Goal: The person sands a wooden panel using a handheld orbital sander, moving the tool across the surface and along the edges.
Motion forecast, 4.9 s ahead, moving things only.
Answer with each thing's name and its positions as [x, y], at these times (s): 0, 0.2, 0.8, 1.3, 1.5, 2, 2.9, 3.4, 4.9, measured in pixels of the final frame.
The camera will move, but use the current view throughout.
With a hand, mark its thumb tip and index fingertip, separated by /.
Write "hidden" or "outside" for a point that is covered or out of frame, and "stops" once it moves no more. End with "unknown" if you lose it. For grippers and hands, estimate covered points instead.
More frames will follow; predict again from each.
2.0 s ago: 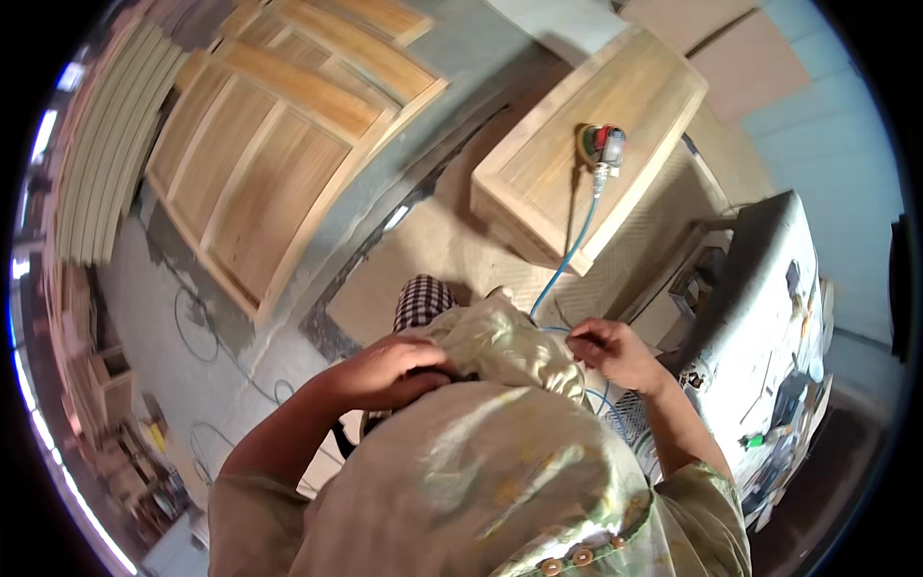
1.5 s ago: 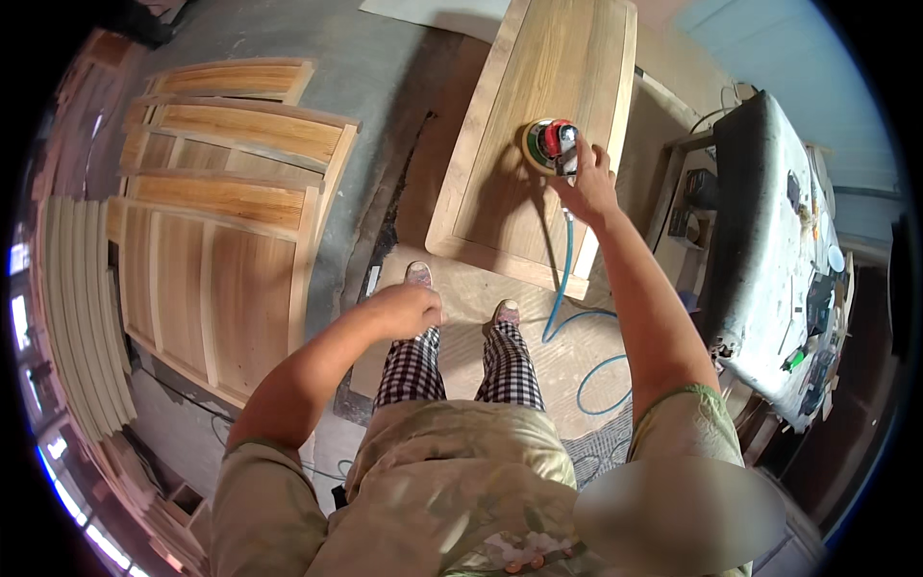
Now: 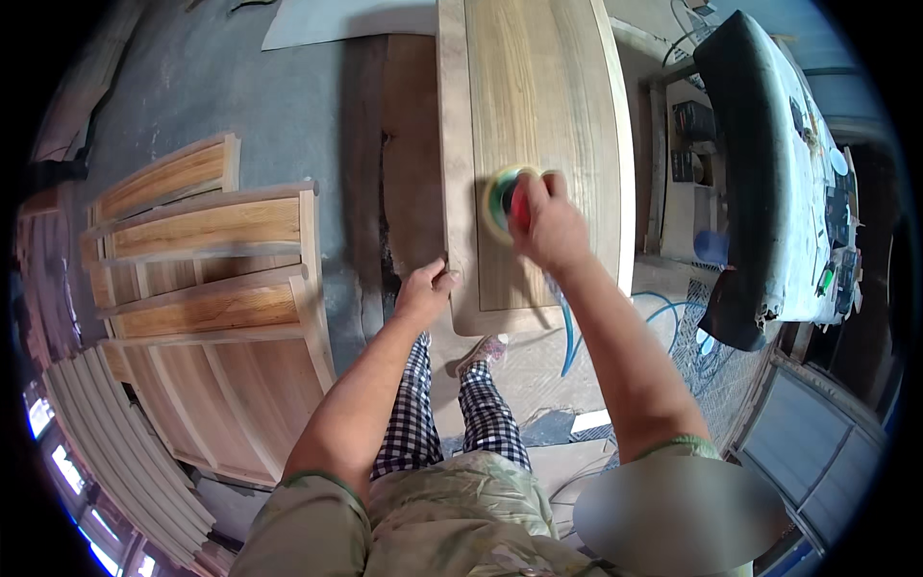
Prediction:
red and green orbital sander with air hose: [513, 203] [496, 227] [535, 118] [576, 105] [539, 127] outside [594, 210] [629, 232] [664, 277]
left hand: [457, 273]/[442, 262] [450, 281]/[439, 278] [436, 163]/[421, 140] [536, 204]/[525, 134] [525, 221]/[549, 142] [497, 11]/outside [558, 262]/[572, 243] [577, 256]/[599, 226] [609, 271]/[634, 249]
right hand: [518, 221]/[522, 180] [504, 249]/[513, 211] [525, 157]/[537, 123] [562, 132]/[569, 124] [534, 179]/[530, 164] [598, 241]/[620, 252] [587, 285]/[606, 287] [587, 315]/[600, 324] [444, 338]/[453, 334]

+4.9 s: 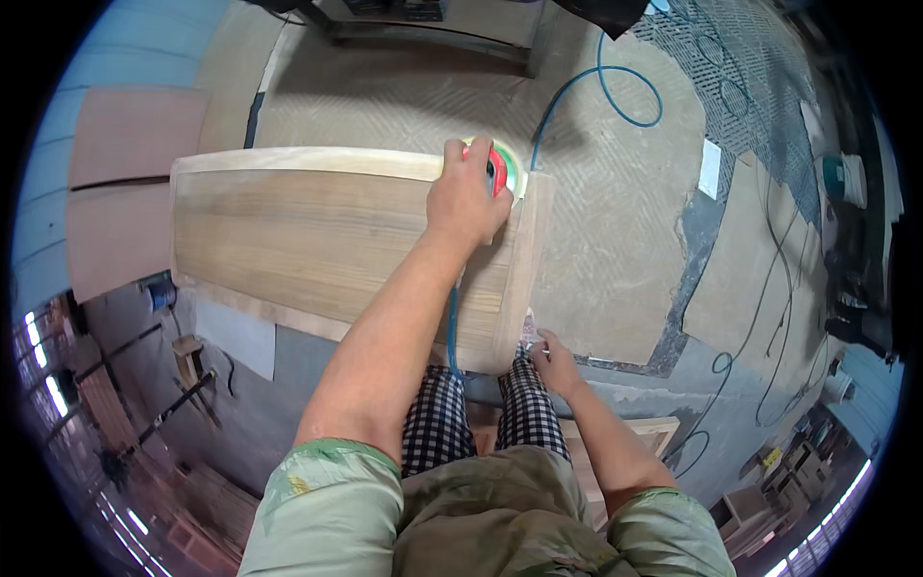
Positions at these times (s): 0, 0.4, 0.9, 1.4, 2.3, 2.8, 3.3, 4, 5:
red and green orbital sander with air hose: [493, 170] [419, 232] [418, 296] [289, 288] [278, 291] [290, 283] [470, 336] [521, 277] [538, 232]
left hand: [501, 191]/[483, 146] [426, 247]/[400, 214] [432, 311]/[403, 283] [295, 289]/[264, 283] [283, 290]/[266, 282] [293, 285]/[269, 274] [458, 352]/[476, 326] [427, 206]/[430, 162] [408, 206]/[413, 161]
right hand: [533, 350]/[539, 332] [568, 332]/[572, 314] [581, 301]/[589, 278] [479, 252]/[481, 210] [440, 231]/[446, 186] [416, 231]/[428, 187] [456, 352]/[483, 328] [514, 286]/[551, 271] [540, 227]/[558, 223]

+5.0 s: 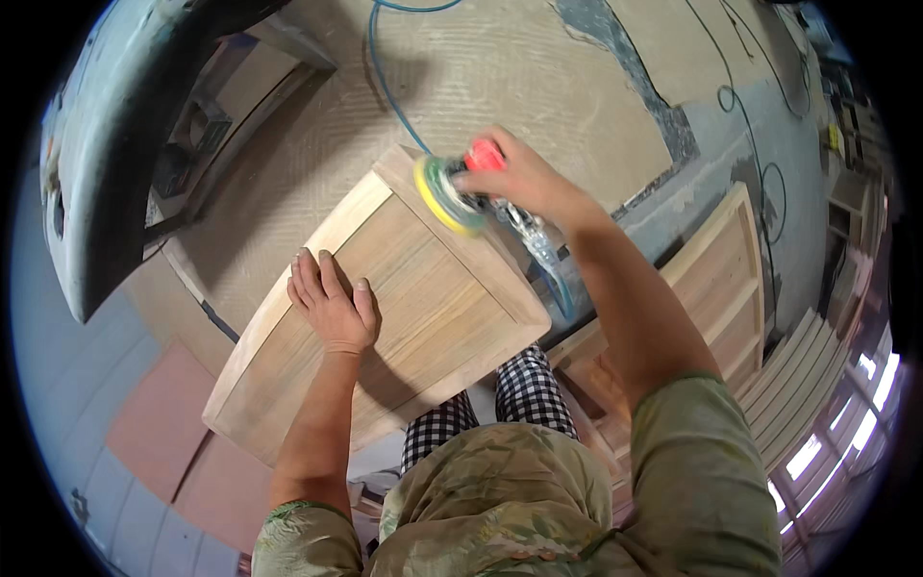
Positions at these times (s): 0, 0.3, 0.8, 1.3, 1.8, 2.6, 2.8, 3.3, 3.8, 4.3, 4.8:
red and green orbital sander with air hose: [464, 186] [577, 280] [531, 261] [522, 355] [535, 324] [544, 249] [545, 285] [533, 348] [547, 327] [515, 349] [493, 382]
left hand: [360, 281]/[323, 252] [382, 272]/[343, 242] [373, 263]/[336, 234] [368, 260]/[330, 230] [367, 255]/[329, 225] [370, 265]/[333, 234] [368, 261]/[329, 231] [368, 251]/[329, 223] [373, 247]/[333, 218] [366, 251]/[324, 221] [383, 243]/[344, 212]
right hand: [459, 184]/[472, 156] [576, 277]/[580, 257] [533, 276]/[548, 238] [505, 373]/[543, 354] [522, 349]/[551, 318] [545, 256]/[555, 212] [542, 307]/[560, 266] [520, 357]/[560, 348] [533, 343]/[569, 319] [497, 362]/[539, 347] [479, 388]/[520, 380]

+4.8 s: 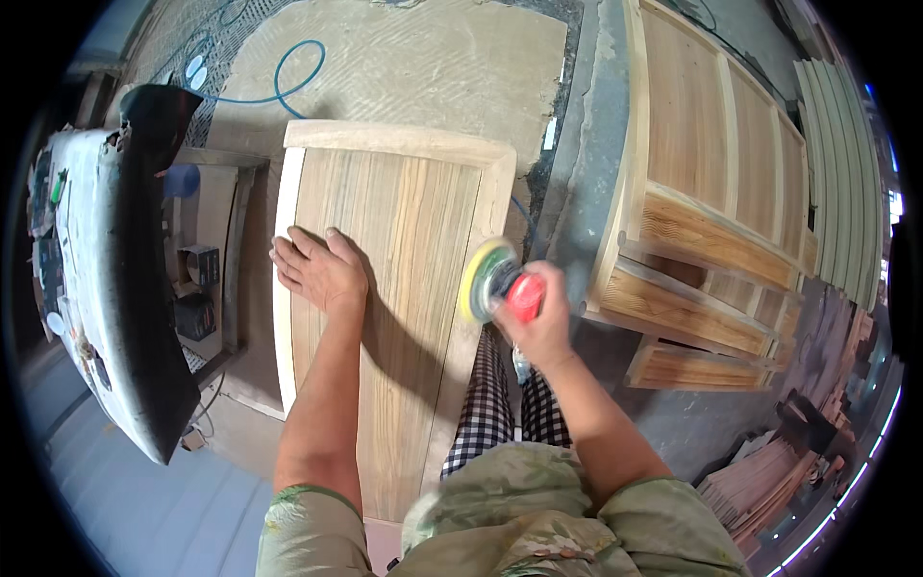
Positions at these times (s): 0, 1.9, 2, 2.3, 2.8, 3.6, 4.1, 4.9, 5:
red and green orbital sander with air hose: [502, 286] [468, 447] [456, 453] [449, 473] [424, 501] [451, 498] [418, 523] [453, 474] [441, 485]
left hand: [329, 231]/[288, 228] [389, 410]/[372, 391] [385, 409]/[369, 391] [388, 424]/[384, 405] unknown
right hand: [494, 301]/[529, 264] [448, 467]/[474, 447] [441, 472]/[465, 452] [439, 486]/[461, 470] [427, 502]/[439, 489] [440, 510]/[444, 490] [422, 518]/[435, 504] [448, 484]/[465, 463] [443, 494]/[459, 474]

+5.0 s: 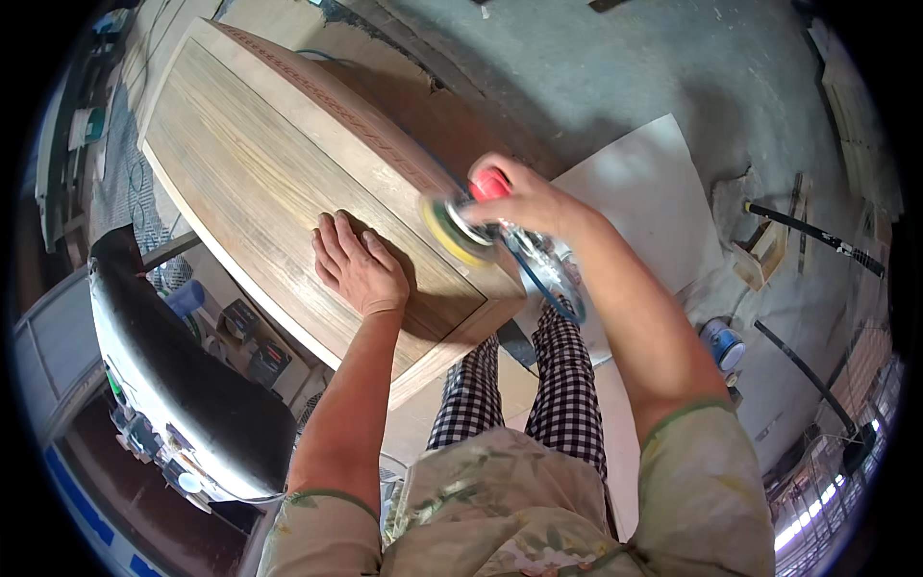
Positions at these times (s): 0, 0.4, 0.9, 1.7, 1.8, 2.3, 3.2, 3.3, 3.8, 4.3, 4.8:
red and green orbital sander with air hose: [470, 218] [494, 306] [485, 325] [472, 321] [501, 328] [447, 351] [405, 400] [431, 378] [504, 288] [495, 318] [503, 318]
left hand: [372, 232]/[341, 211] [369, 222]/[338, 202] [365, 221]/[333, 202] [365, 204]/[329, 184] [370, 203]/[337, 181] [368, 199]/[334, 178] [394, 228]/[382, 184] [378, 252]/[372, 207] [373, 259]/[370, 217] [371, 261]/[368, 220] [379, 260]/[376, 219]
right hand: [474, 220]/[484, 188] [494, 336]/[496, 299] [478, 352]/[515, 325] [463, 341]/[506, 316] [489, 336]/[531, 324] [445, 360]/[485, 349] [395, 407]/[417, 399] [417, 387]/[442, 377] [491, 310]/[525, 282] [487, 346]/[503, 317] [479, 345]/[495, 313]

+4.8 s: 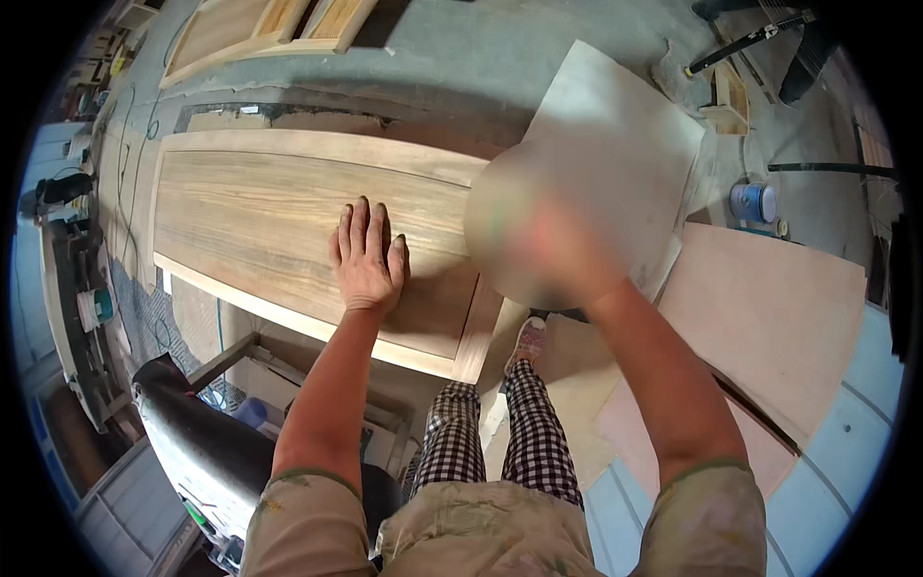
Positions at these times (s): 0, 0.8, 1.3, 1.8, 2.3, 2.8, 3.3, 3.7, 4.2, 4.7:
red and green orbital sander with air hose: [526, 226] [482, 342] [516, 285] [484, 380] [516, 246] [480, 199] [522, 221] [528, 203] [526, 222] [480, 181]
left hand: [393, 239]/[374, 204] [388, 242]/[369, 207] [403, 226]/[382, 196] [404, 251]/[385, 215] [406, 254]/[386, 217] [396, 265]/[379, 226] [394, 270]/[376, 233] [391, 265]/[375, 229] [393, 268]/[376, 231] [399, 275]/[381, 238]
right hand: [521, 267]/[517, 226] [497, 350]/[488, 313] [518, 317]/[520, 282] [489, 381]/[484, 349] [520, 268]/[535, 222] [496, 223]/[498, 174] [529, 238]/[527, 195] [533, 239]/[535, 194] [523, 243]/[519, 197] [479, 204]/[468, 162]

